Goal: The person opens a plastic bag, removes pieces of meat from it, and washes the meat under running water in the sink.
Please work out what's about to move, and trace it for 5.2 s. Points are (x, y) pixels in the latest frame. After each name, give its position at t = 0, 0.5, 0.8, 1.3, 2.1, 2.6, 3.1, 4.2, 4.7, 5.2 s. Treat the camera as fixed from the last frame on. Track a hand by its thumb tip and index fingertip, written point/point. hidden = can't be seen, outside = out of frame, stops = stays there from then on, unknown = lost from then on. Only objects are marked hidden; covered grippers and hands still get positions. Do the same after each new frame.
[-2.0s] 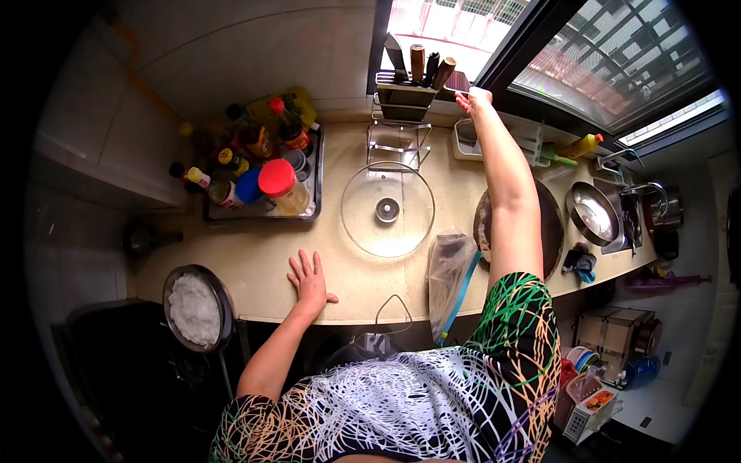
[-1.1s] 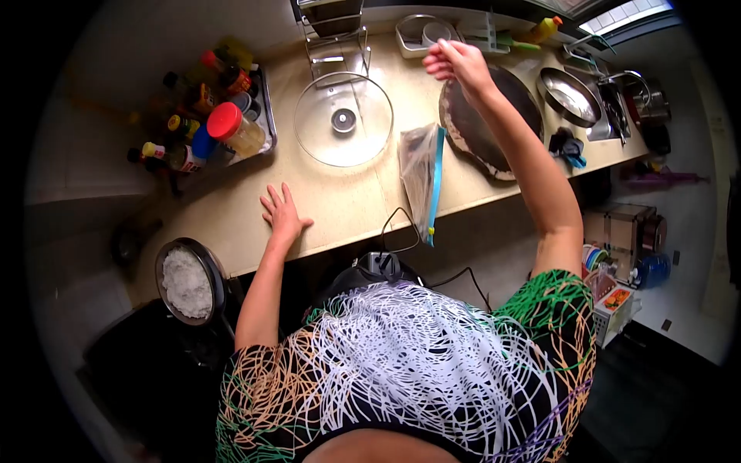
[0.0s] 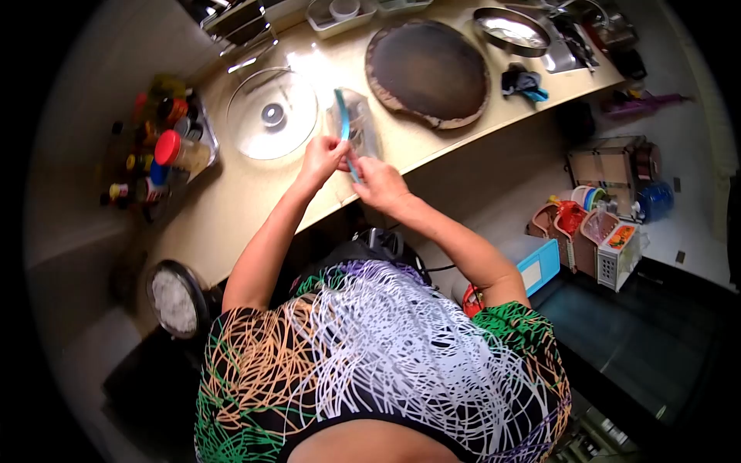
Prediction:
clear zip bag with blue seal: (353, 130) (334, 123) (302, 114) (271, 162) (261, 171) (242, 174) (257, 168) (316, 191) (314, 197) (291, 209)
left hand: (348, 143)/(351, 153) (324, 133)/(330, 141) (298, 122)/(300, 133) (272, 154)/(277, 164) (296, 188)/(294, 188) (285, 199)/(280, 198) (283, 190)/(280, 187) (291, 197)/(291, 199) (295, 217)/(292, 187) (296, 189)/(290, 186)
right hand: (355, 182)/(362, 172) (341, 192)/(353, 190) (321, 184)/(333, 183) (300, 209)/(313, 206) (306, 211)/(315, 211) (287, 184)/(293, 191) (288, 175)/(289, 182) (352, 154)/(356, 153) (366, 147)/(369, 145) (318, 189)/(310, 184)

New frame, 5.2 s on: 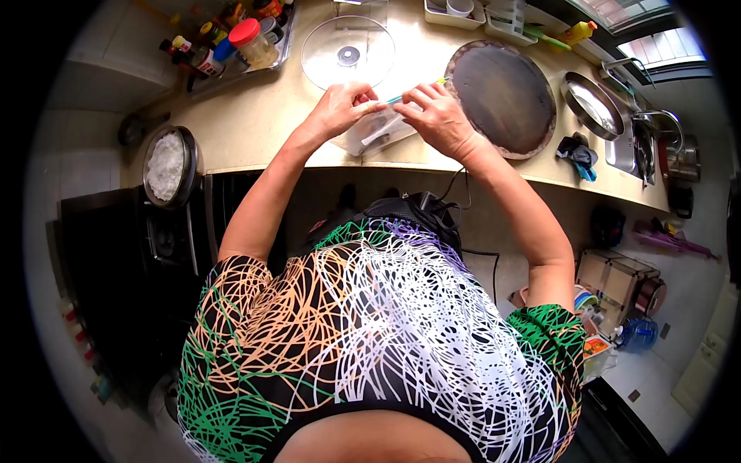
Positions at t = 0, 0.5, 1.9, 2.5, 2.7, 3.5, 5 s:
clear zip bag with blue seal: (381, 127) (371, 123) (387, 125) (408, 118) (406, 122) (372, 131) (372, 118)
smaller chunk of cured meat: hidden hidden (371, 117) hidden hidden (405, 123) (392, 162)
left hand: (380, 108)/(371, 103) (368, 110)/(359, 107) (368, 97)/(355, 96) (378, 90)/(368, 87) (374, 93)/(363, 91) (363, 104)/(351, 105) (347, 102)/(349, 114)
right hand: (413, 115)/(404, 106) (399, 104)/(390, 94) (408, 169)/(409, 169) (377, 128)/(375, 119) (379, 134)/(376, 127) (413, 121)/(403, 116) (413, 173)/(393, 140)

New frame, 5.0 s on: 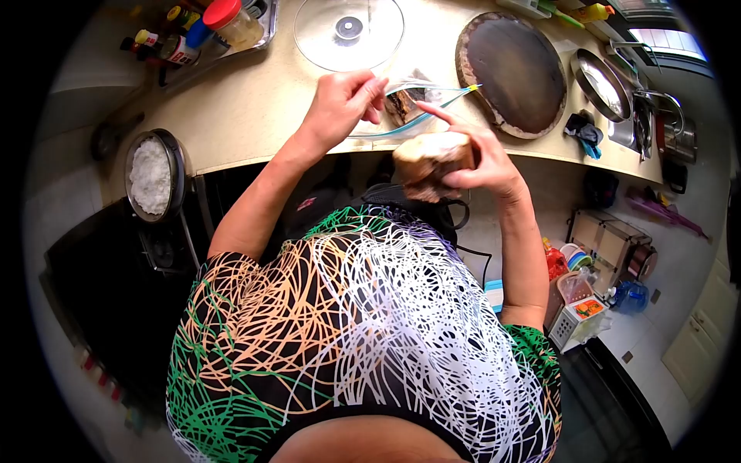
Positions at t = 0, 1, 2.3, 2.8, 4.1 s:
clear zip bag with blue seal: (409, 106) (392, 116) (466, 83) (443, 85) (421, 100)
smaller chunk of cured meat: (433, 164) (399, 163) (491, 134) (472, 136) (466, 102)
larger chunk of cured meat: (403, 102) (393, 105) (446, 118) (435, 114) (411, 122)
left hand: (381, 82)/(381, 97) (395, 108)/(391, 107) (441, 117)/(442, 101) (427, 115)/(430, 103) (408, 99)/(410, 104)
right hand: (453, 180)/(431, 136) (419, 180)/(425, 154) (502, 153)/(506, 135) (484, 150)/(487, 133) (476, 100)/(459, 91)

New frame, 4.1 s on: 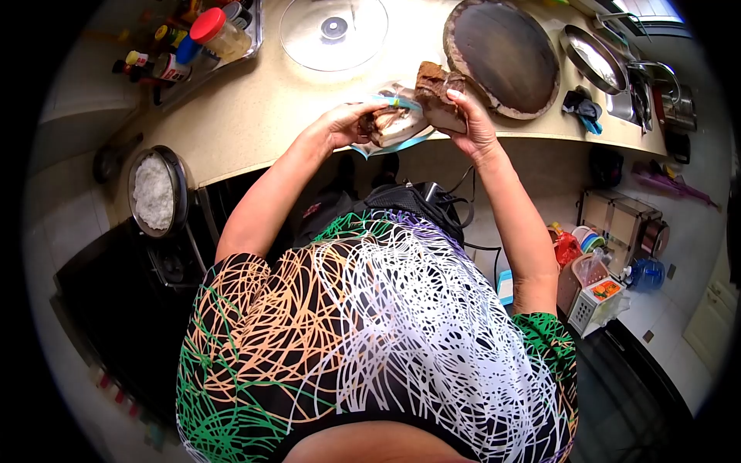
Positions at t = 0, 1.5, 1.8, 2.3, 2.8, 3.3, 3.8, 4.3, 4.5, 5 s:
clear zip bag with blue seal: (399, 102) (425, 78) (427, 76) (484, 73) (560, 45) (524, 25) (554, 43) (516, 72) (521, 81) (528, 107)
smaller chunk of cured meat: (441, 97) (502, 58) (468, 69) (488, 48) (539, 43) (495, 62) (494, 88) (428, 65) (419, 58) (433, 70)
larger chunk of cured meat: (393, 125) (405, 119) (411, 114) (470, 91) (394, 12) (466, 94) (428, 112) (370, 93) (362, 84) (380, 94)
left hand: (385, 102)/(390, 107) (396, 137)/(399, 87) (402, 129)/(406, 76) (446, 113)/(471, 60) (379, 6)/outside (462, 75)/(471, 48) (462, 114)/(462, 105) (371, 59)/(404, 63) (354, 54)/(389, 57) (372, 67)/(406, 69)
right hand: (452, 94)/(435, 87) (517, 51)/(503, 46) (485, 69)/(471, 66) (495, 50)/(492, 49) (536, 52)/(542, 48) (492, 83)/(508, 52) (530, 92)/(525, 66) (550, 95)/(563, 87) (559, 99)/(565, 91) (553, 136)/(549, 130)

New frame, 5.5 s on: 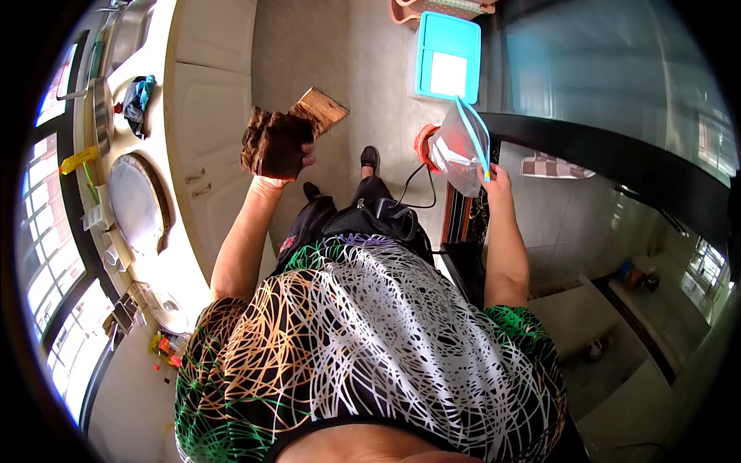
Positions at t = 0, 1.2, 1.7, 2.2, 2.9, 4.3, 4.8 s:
clear zip bag with blue seal: (461, 147) (403, 108) hidden hidden hidden hidden hidden
smaller chunk of cured meat: (318, 112) (161, 181) (162, 139) (167, 124) (156, 123) (143, 117) (158, 118)
larger chunk of cured meat: (276, 144) (149, 222) (148, 188) (156, 168) (150, 156) (157, 120) (173, 120)
left hand: (264, 122)/(289, 117) (134, 206)/(142, 191) (128, 188)/(148, 162) (137, 168)/(155, 150) (136, 148)/(149, 133) (141, 124)/(152, 112) (159, 123)/(167, 114)
right hand: (492, 162)/(487, 160) (360, 151)/(351, 147) (361, 100)/(347, 100) outside (175, 23)/(165, 17) (117, 94)/(126, 91) (142, 110)/(146, 114)

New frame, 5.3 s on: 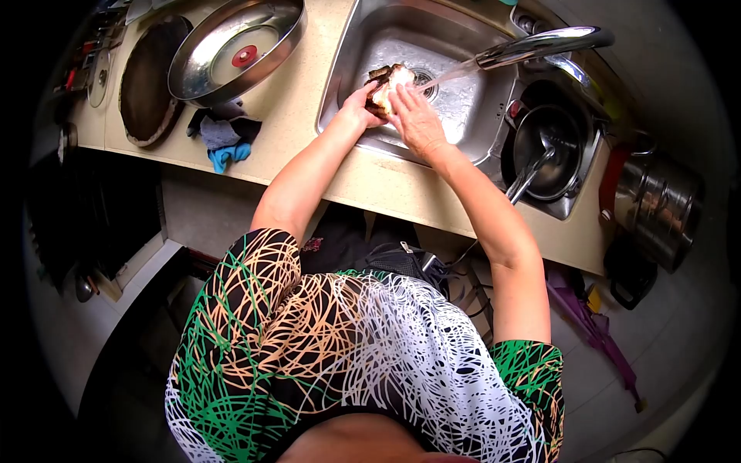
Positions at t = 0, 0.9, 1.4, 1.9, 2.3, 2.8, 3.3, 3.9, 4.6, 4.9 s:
smaller chunk of cured meat: (380, 74) (403, 73) (406, 74) (409, 75) (410, 77) (407, 77) (407, 75) (405, 73) (407, 69) (411, 68)
larger chunk of cured meat: (390, 91) (404, 97) (407, 100) (409, 102) (408, 102) (409, 101) (412, 99) (412, 95) (414, 93) (416, 91)
left hand: (378, 83)/(391, 88) (398, 80)/(403, 85) (400, 83)/(405, 87) (403, 83)/(408, 88) (404, 85)/(410, 90) (401, 84)/(408, 90) (402, 83)/(409, 88) (403, 83)/(411, 87) (402, 80)/(412, 82) (406, 79)/(414, 81)
right hand: (390, 117)/(396, 92) (410, 94)/(429, 74) (412, 94)/(432, 74) (420, 94)/(431, 79) (411, 98)/(428, 80) (439, 93)/(436, 84) (442, 99)/(442, 100) (408, 111)/(408, 96) (415, 104)/(413, 96) (419, 100)/(418, 92)

